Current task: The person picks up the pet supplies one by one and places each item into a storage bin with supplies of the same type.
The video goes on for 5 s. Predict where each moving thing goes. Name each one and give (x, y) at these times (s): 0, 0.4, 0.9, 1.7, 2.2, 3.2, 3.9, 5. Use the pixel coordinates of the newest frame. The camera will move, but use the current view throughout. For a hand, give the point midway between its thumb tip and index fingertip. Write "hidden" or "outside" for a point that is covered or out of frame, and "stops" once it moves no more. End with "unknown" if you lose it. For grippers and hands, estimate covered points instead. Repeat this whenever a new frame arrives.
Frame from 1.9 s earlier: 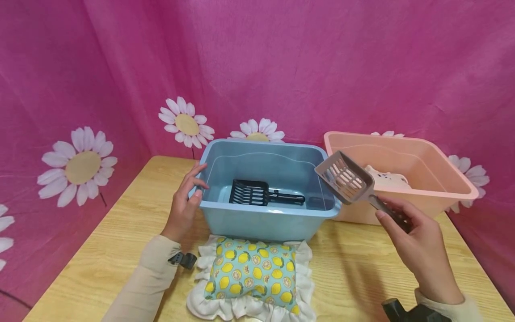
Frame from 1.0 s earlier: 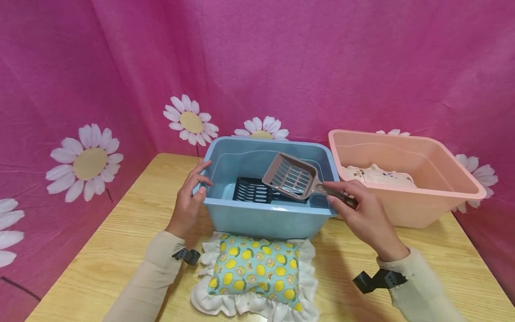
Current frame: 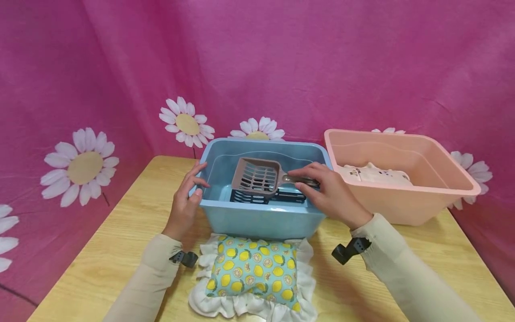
brown litter scoop: (270, 178) (266, 179) (264, 186) (262, 198) stops
right hand: (294, 180) (290, 181) (285, 179) (287, 179) (279, 210) (247, 267) (246, 268) (249, 265)

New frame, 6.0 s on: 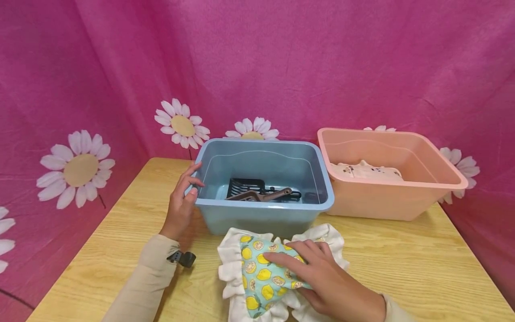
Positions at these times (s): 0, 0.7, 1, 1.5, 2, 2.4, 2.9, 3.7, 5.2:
lemon-print ruffled pillow: (280, 273) (348, 270) (381, 242) (408, 170) (402, 133) (383, 139) (372, 156) hidden (360, 163)
right hand: (285, 267) (349, 267) (382, 244) (399, 175) (396, 137) (376, 142) (366, 158) unknown

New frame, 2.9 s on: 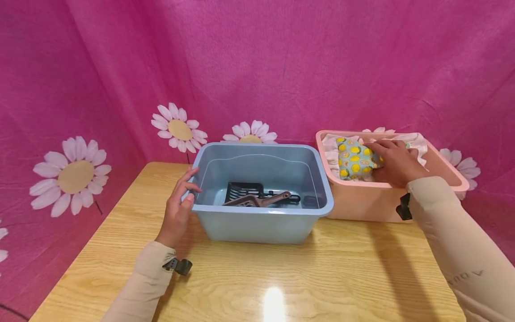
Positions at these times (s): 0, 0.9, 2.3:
lemon-print ruffled pillow: (371, 158) hidden (359, 165)

